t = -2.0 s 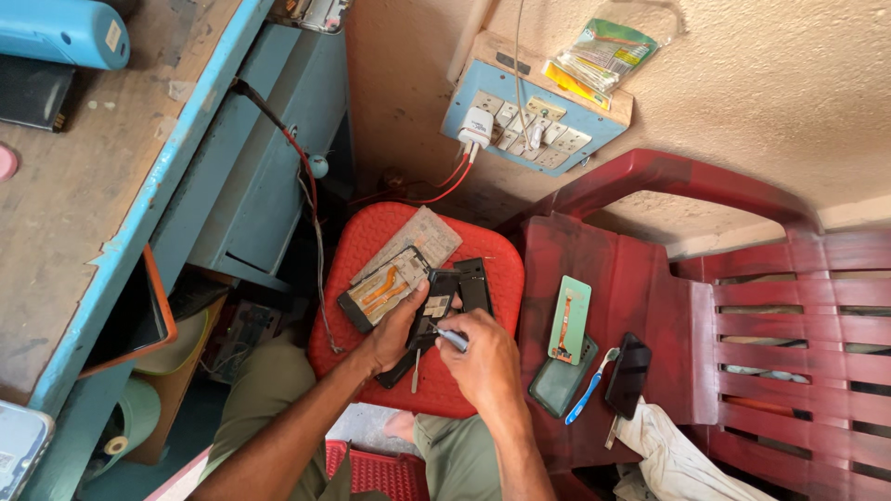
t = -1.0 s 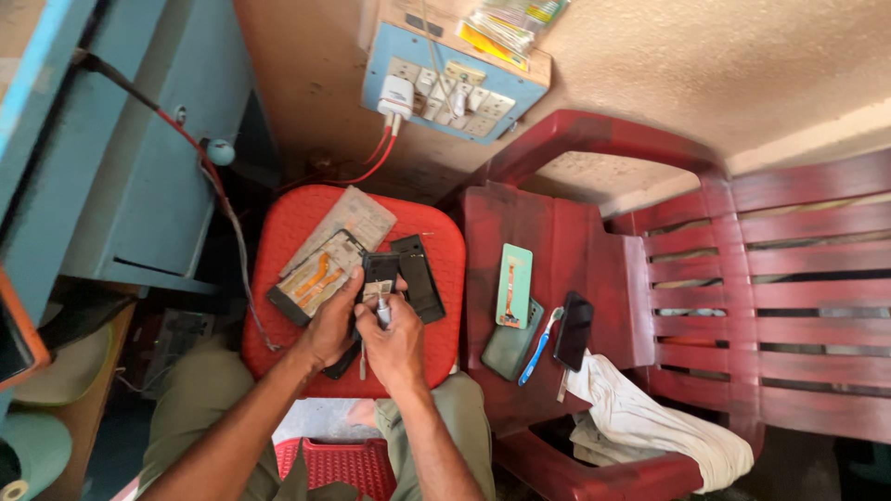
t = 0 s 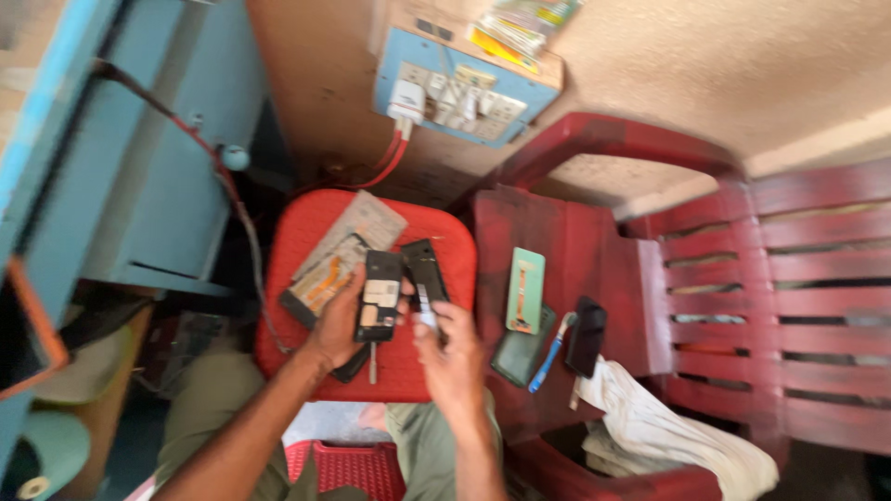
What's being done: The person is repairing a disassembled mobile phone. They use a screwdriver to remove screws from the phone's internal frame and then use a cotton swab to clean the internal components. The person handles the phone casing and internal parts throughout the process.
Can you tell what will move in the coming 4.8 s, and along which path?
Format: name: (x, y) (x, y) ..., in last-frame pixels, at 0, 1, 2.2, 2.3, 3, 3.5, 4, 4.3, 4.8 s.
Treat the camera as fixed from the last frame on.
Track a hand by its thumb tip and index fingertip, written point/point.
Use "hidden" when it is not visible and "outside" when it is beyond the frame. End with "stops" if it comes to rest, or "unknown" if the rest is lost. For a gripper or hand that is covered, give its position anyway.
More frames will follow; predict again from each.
small silver screwdriver: (426, 310) (446, 300) (432, 295) (433, 298) (434, 297) (432, 296) (440, 294) (450, 303) (455, 317)
left hand: (355, 262)/(401, 273) (369, 273)/(413, 268) (372, 275)/(405, 280) (371, 276)/(404, 276) (372, 276)/(405, 276) (374, 276)/(405, 276) (377, 279)/(409, 277) (373, 276)/(409, 275) (362, 265)/(403, 269)
right hand: (423, 325)/(432, 307) (436, 294)/(447, 283) (426, 291)/(431, 289) (426, 299)/(427, 287) (425, 294)/(430, 287) (428, 293)/(433, 280) (432, 296)/(439, 284) (443, 303)/(447, 293) (451, 314)/(451, 307)

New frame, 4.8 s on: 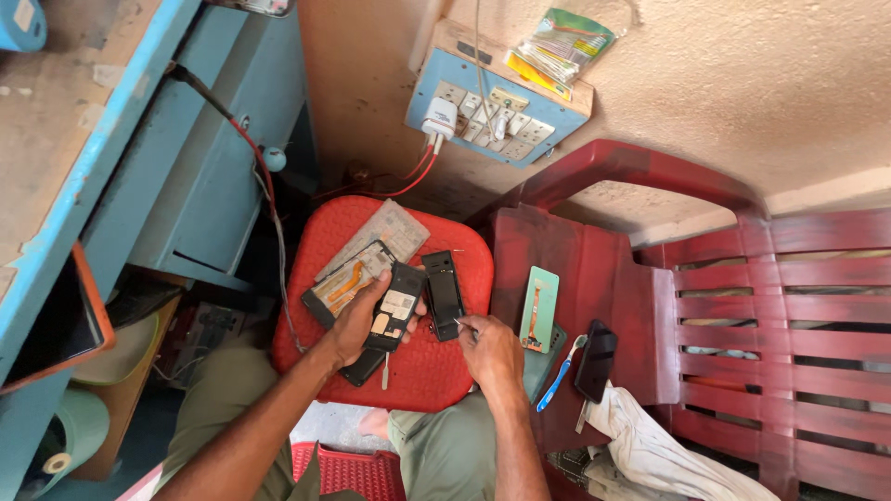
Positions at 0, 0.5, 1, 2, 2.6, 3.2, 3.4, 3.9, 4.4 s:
small silver screwdriver: (466, 328) (456, 314) (442, 297) (433, 296) (436, 301) (443, 304) (446, 304) (465, 311) (449, 306)
left hand: (382, 271)/(420, 277) (381, 270)/(421, 276) (389, 276)/(425, 267) (396, 284)/(423, 272) (397, 283)/(423, 272) (403, 286)/(429, 275) (404, 286)/(430, 277) (395, 279)/(431, 278) (394, 279)/(434, 277)
right hand: (463, 325)/(463, 317) (460, 320)/(456, 316) (442, 306)/(445, 288) (428, 297)/(433, 297) (430, 301)/(435, 282) (431, 302)/(440, 287) (437, 304)/(438, 290) (457, 312)/(462, 297) (440, 304)/(446, 290)

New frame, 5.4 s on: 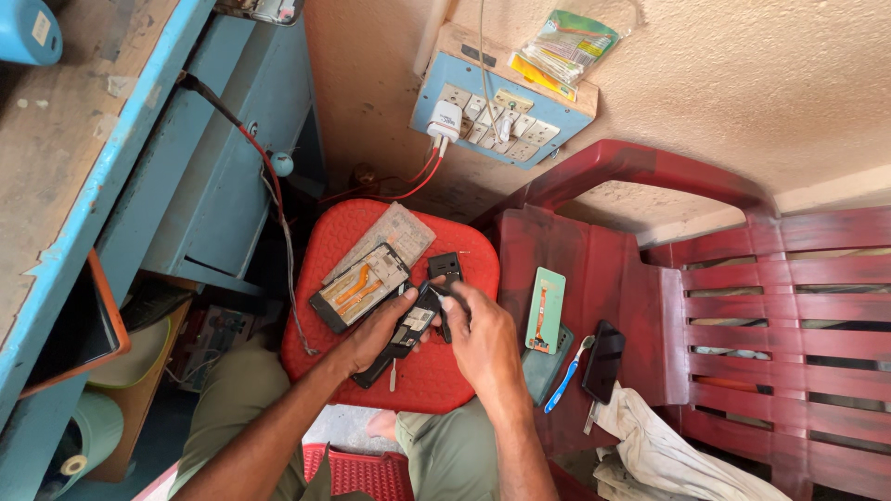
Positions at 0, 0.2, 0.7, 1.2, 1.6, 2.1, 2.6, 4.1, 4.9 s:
black phone body with exposed back: (416, 319) (416, 319) (413, 316) (404, 306) (402, 307) (409, 303) (411, 295) (407, 307) (409, 310)
small silver screwdriver: (445, 298) (445, 298) (470, 310) (465, 329) (463, 327) (444, 332) (417, 320) (413, 337) (417, 344)
left hand: (407, 291)/(436, 283) (410, 290)/(436, 293) (402, 283)/(437, 277) (382, 268)/(426, 265) (383, 269)/(425, 267) (390, 271)/(428, 275) (390, 276)/(428, 288) stops
right hand: (442, 307)/(453, 285) (445, 303)/(454, 287) (464, 315)/(469, 299) (466, 335)/(469, 323) (461, 328)/(463, 324) (425, 324)/(430, 315) (392, 315)/(393, 318) (401, 335)/(410, 323) (404, 338)/(411, 325)

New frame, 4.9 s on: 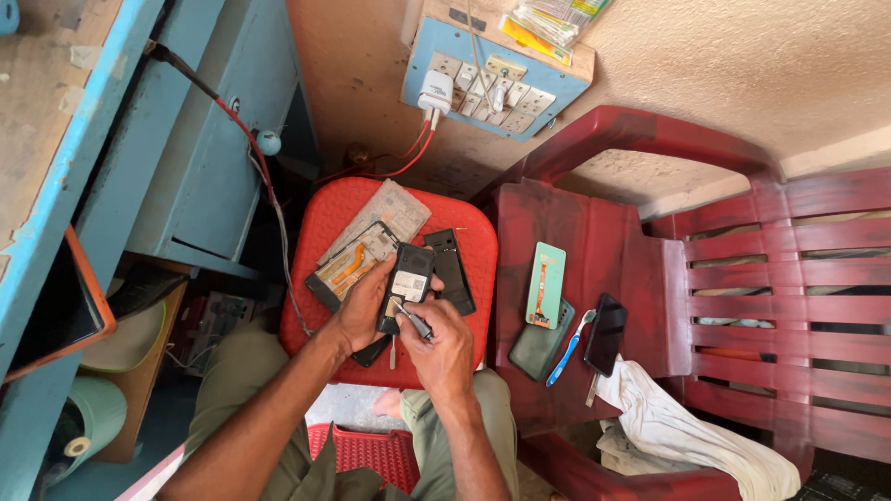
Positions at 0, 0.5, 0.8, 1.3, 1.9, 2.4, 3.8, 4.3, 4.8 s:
black phone body with exposed back: (406, 288) (407, 284) (400, 284) (412, 288) (412, 280) (413, 279) (413, 272) (406, 271) (400, 271)
small silver screwdriver: (415, 321) (405, 319) (424, 315) (450, 317) (425, 296) (440, 295) (434, 289) (459, 311) (462, 306)
left hand: (389, 254)/(429, 262) (389, 253)/(428, 273) (384, 250)/(423, 267) (396, 257)/(438, 275) (395, 268)/(430, 276) (405, 276)/(429, 264) (404, 272)/(433, 267) (393, 258)/(419, 253) (372, 243)/(420, 255)
right hand: (402, 317)/(409, 303) (393, 315)/(400, 300) (415, 311)/(423, 298) (433, 309)/(438, 304) (425, 295)/(433, 285) (432, 299)/(444, 282) (421, 306)/(434, 287) (449, 310)/(458, 297) (464, 306)/(463, 296)

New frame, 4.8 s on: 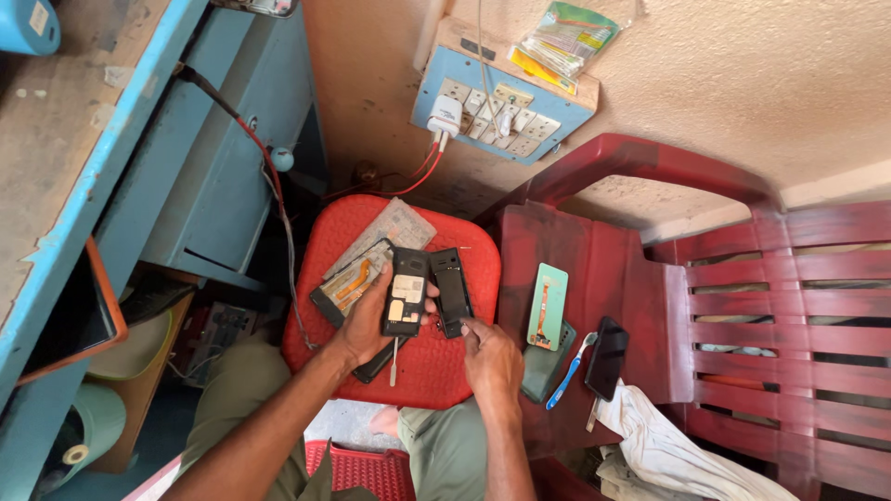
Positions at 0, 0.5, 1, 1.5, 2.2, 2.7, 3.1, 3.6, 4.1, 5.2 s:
small silver screwdriver: (466, 328) (481, 325) (428, 333) (421, 330) (421, 331) (448, 330) (467, 324) (467, 324) (452, 345) (416, 342)
left hand: (381, 264)/(427, 277) (382, 261)/(433, 281) (391, 270)/(433, 288) (394, 274)/(430, 285) (398, 274)/(432, 286) (391, 268)/(432, 284) (380, 260)/(426, 270) (379, 260)/(424, 272) (379, 260)/(421, 271) (395, 270)/(429, 291)
right hand: (469, 329)/(467, 318) (473, 326)/(480, 305) (416, 331)/(421, 314) (405, 328)/(411, 311) (406, 329)/(412, 312) (439, 325)/(442, 314) (468, 324)/(467, 317) (464, 320)/(467, 312) (442, 353)/(448, 333) (416, 341)/(426, 341)

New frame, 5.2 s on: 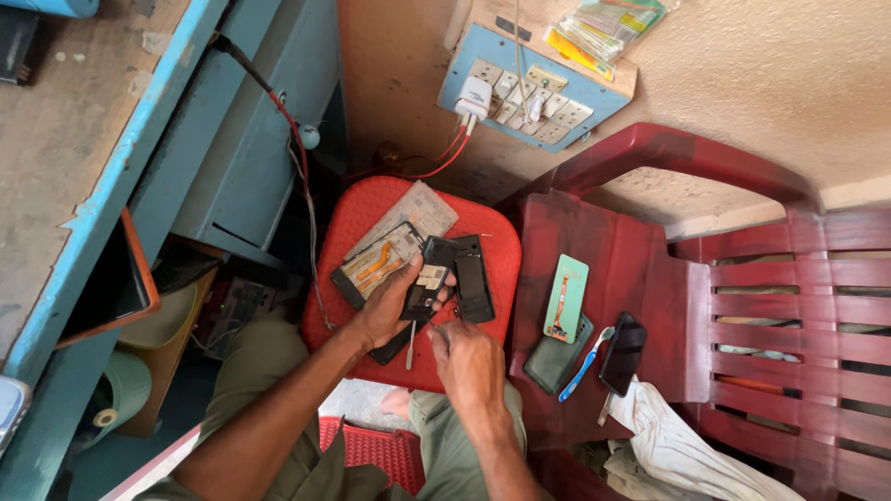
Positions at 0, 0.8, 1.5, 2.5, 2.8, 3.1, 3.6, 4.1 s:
black phone body with exposed back: (429, 278) (427, 277) (426, 275) (419, 273) (423, 268) (427, 267) (426, 265) (416, 263)
small silver screwdriver: (433, 330) (445, 332) (448, 332) (464, 336) (456, 337) (457, 331) (479, 318) (451, 328)
left hand: (415, 256)/(448, 279) (412, 253)/(447, 276) (411, 252)/(445, 272) (397, 245)/(440, 255) (400, 242)/(442, 254) (406, 240)/(447, 263) (407, 240)/(447, 260) (397, 239)/(438, 245)
right hand: (433, 328)/(443, 329) (434, 328)/(448, 307) (436, 329)/(454, 307) (454, 332)/(463, 321) (443, 330)/(451, 320) (442, 322)/(455, 314) (476, 320)/(486, 308) (446, 330)/(458, 330)

